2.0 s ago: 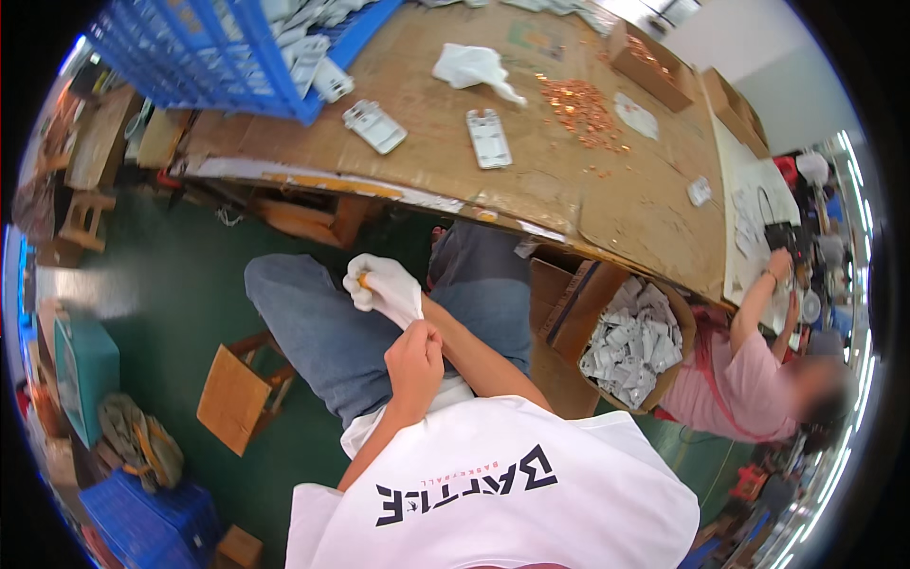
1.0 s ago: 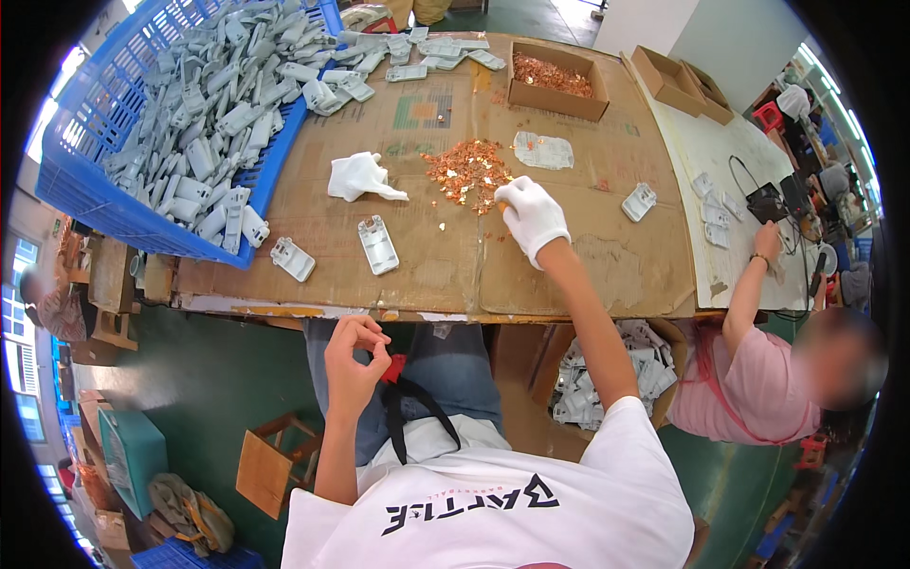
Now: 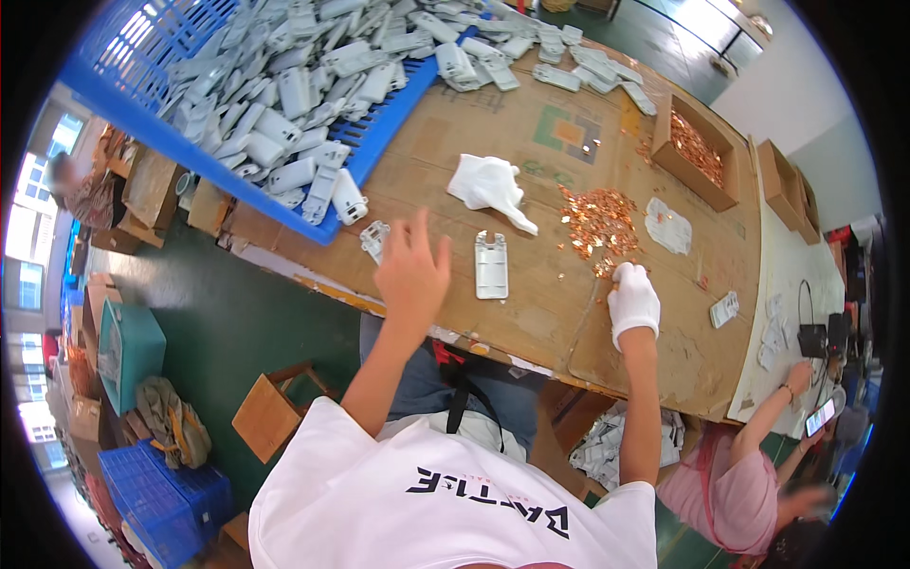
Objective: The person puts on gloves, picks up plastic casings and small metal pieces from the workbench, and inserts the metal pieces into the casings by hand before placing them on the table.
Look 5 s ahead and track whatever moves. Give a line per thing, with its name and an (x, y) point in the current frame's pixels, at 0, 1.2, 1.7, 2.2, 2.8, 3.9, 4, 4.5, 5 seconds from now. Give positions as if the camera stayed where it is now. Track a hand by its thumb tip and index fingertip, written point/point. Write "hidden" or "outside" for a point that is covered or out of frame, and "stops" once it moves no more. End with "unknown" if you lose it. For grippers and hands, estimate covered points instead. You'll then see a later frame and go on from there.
white plastic casing: (348, 196) (536, 307) (556, 322) (498, 339) (419, 352) (532, 346) (536, 349) (490, 334) (477, 333)
left hand: (445, 241)/(423, 209) (551, 319)/(557, 276) (542, 340)/(570, 290) (490, 349)/(510, 300) (430, 367)/(439, 303) (511, 362)/(533, 308) (514, 366)/(535, 313) (492, 347)/(502, 288) (479, 351)/(492, 318)
right hand: (619, 286)/(619, 278) (545, 317)/(551, 298) (560, 332)/(572, 311) (509, 339)/(519, 318) (453, 354)/(448, 336) (526, 346)/(525, 337) (527, 350)/(527, 343) (497, 357)/(499, 326) (491, 375)/(481, 333)

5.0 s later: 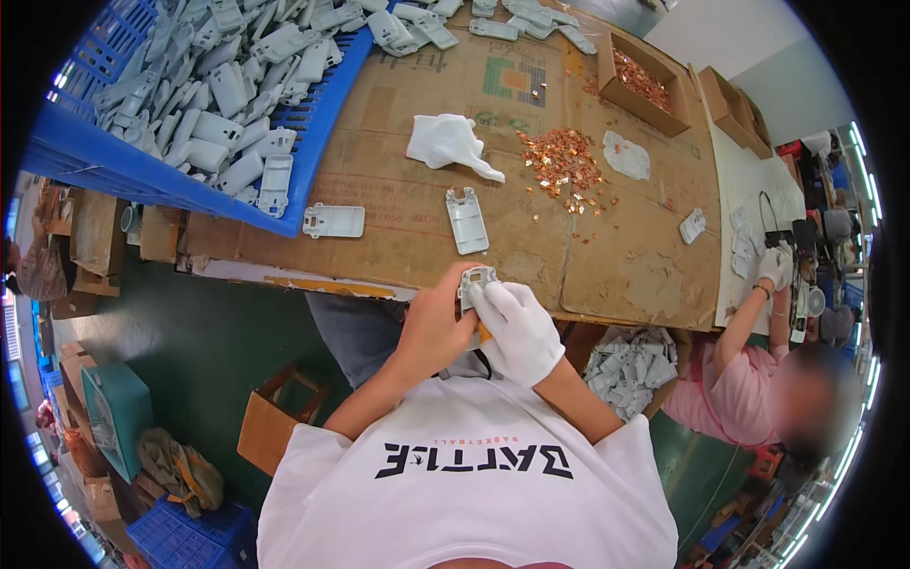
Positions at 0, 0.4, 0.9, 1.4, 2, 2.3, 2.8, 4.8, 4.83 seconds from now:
white plastic casing: (476, 289) (479, 292) (448, 269) (633, 204) (679, 216) stops
white work glove: (448, 142) (448, 142) (448, 142) (448, 142) (448, 142) (448, 142) (448, 142) (445, 239) (444, 240)
left hand: (474, 308)/(479, 273) (475, 309)/(478, 273) (460, 298)/(426, 235) (337, 361)/(358, 335) (263, 484)/(264, 476) (332, 496)/(336, 496) (356, 451)/(355, 454) (431, 293)/(436, 274) (429, 293)/(434, 275)
right hand: (491, 330)/(474, 290) (486, 333)/(470, 299) (459, 316)/(446, 271) (628, 223)/(631, 200) (640, 221)/(652, 199) (628, 229)/(637, 203) (549, 198)/(548, 171) (449, 273)/(451, 261) (450, 274)/(452, 263)

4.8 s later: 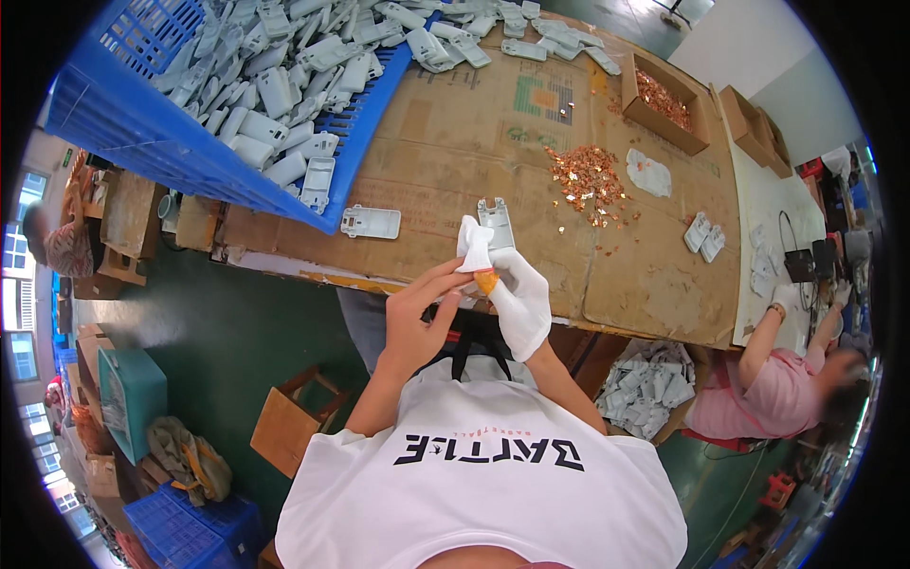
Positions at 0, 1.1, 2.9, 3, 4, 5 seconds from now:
white work glove: (475, 246) (451, 244) (458, 208) (458, 199) (434, 140) (429, 147)
left hand: (458, 292)/(464, 275) (442, 255)/(445, 229) (469, 208)/(478, 196) (471, 205)/(481, 190) (443, 110)/(459, 104) (458, 145)/(466, 118)
right hand: (479, 276)/(481, 265) (456, 312)/(458, 303) (457, 276)/(456, 277) (458, 270)/(457, 271) (442, 196)/(442, 206) (444, 209)/(444, 201)

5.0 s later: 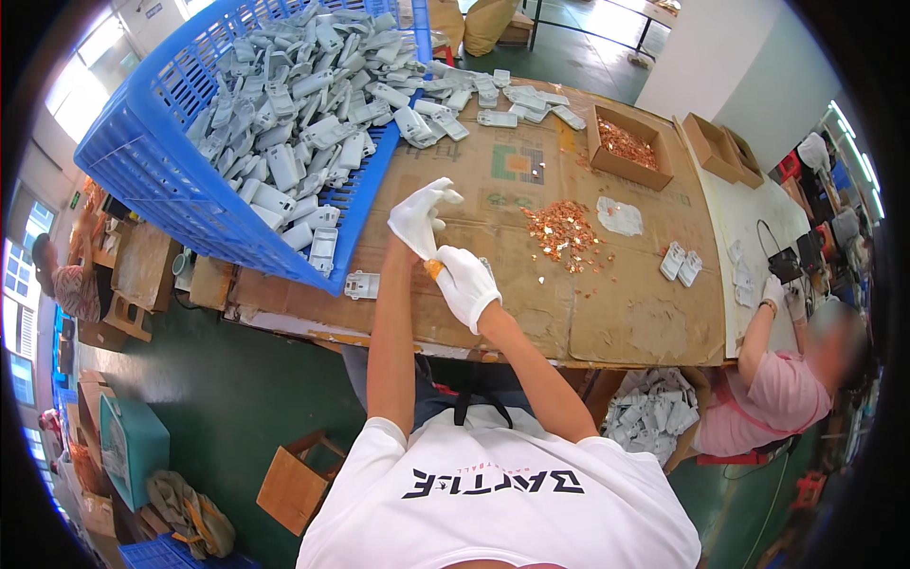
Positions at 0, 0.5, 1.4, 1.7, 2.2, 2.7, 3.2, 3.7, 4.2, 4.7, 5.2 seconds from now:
white plastic casing: (451, 125) (451, 125) (451, 125) (451, 125) (445, 131) (438, 200) (449, 202) (450, 207) (450, 204) (457, 210) (474, 199)
left hand: (444, 213)/(449, 188) (436, 203)/(447, 182) (408, 188)/(444, 175) (391, 178)/(418, 161) (426, 179)/(428, 167) (436, 183)/(440, 169) (447, 184)/(454, 170) (451, 186)/(457, 175) (450, 186)/(456, 173) (457, 204)/(452, 172) (472, 200)/(464, 166)
right hand: (434, 270)/(434, 263) (433, 273)/(437, 269) (406, 295)/(411, 290) (411, 258)/(407, 253) (452, 154)/(453, 151) (324, 393)/(331, 385) outside/(315, 564) outside outside outside (585, 260)/(582, 252)

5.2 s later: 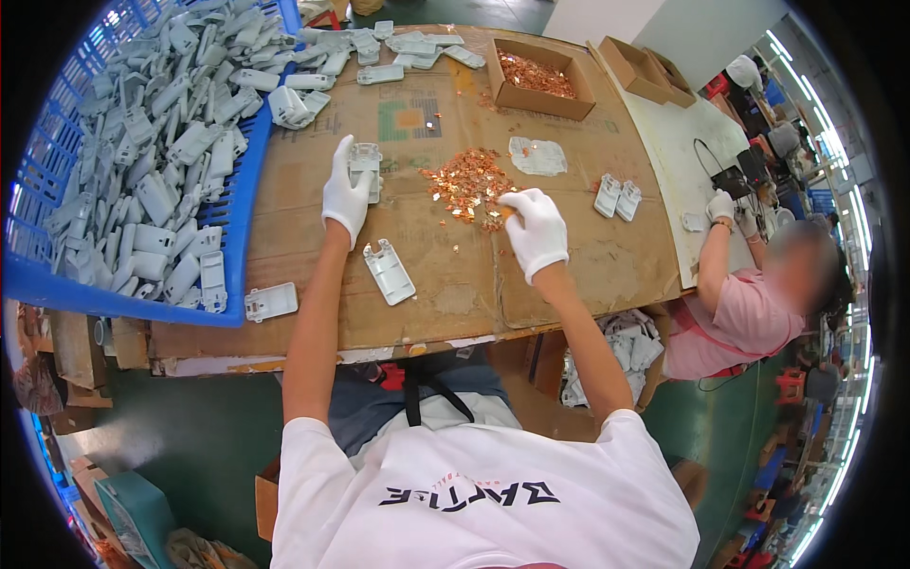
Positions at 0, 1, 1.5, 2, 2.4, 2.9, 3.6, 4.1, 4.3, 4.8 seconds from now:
white plastic casing: (365, 172) (366, 186) (372, 182) (373, 177) (373, 179) (387, 181) (384, 184) (387, 183) (388, 184) (379, 175)
left hand: (366, 173)/(349, 137) (369, 183)/(358, 151) (378, 183)/(363, 146) (380, 182)/(366, 148) (379, 182)/(368, 151) (385, 189)/(382, 156) (389, 189)/(379, 155) (391, 189)/(380, 155) (392, 192)/(383, 157) (384, 184)/(369, 155)
right hand: (508, 215)/(502, 207) (492, 231)/(487, 218) (418, 180)/(415, 173) (386, 181)/(381, 169) (387, 174)/(385, 166) (390, 179)/(387, 161) (396, 176)/(394, 167) (401, 174)/(397, 164) (404, 176)/(397, 164) (398, 169)/(396, 150)

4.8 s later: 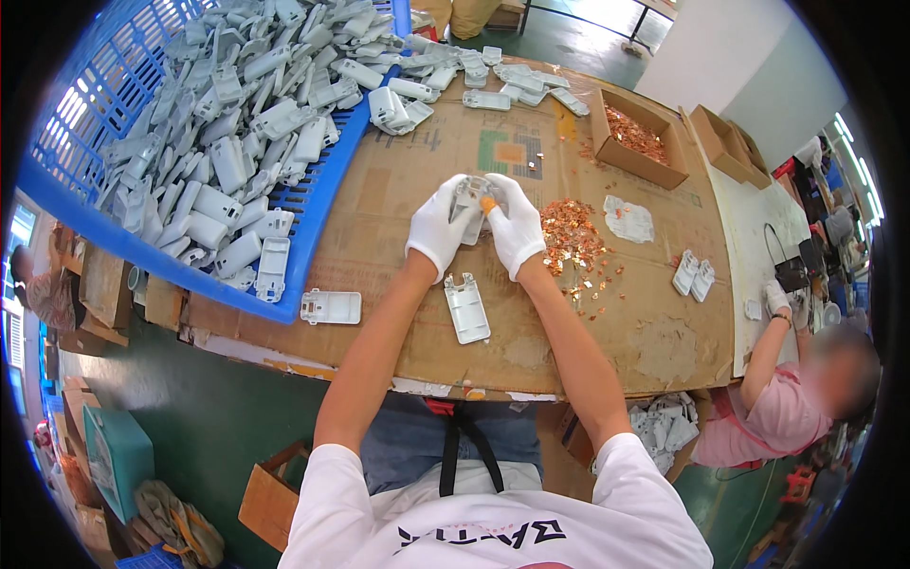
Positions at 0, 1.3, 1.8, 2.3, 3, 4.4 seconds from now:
white plastic casing: (472, 203) (456, 197) (457, 198) (463, 196) (460, 189) (456, 192)
left hand: (473, 214)/(462, 180) (457, 201)/(452, 176) (457, 202)/(452, 177) (464, 202)/(462, 181) (460, 195)/(454, 171) (456, 202)/(450, 175)
right hand: (489, 202)/(491, 181) (475, 222)/(464, 197) (475, 223)/(464, 198) (480, 221)/(468, 201) (476, 222)/(462, 189) (469, 221)/(455, 191)

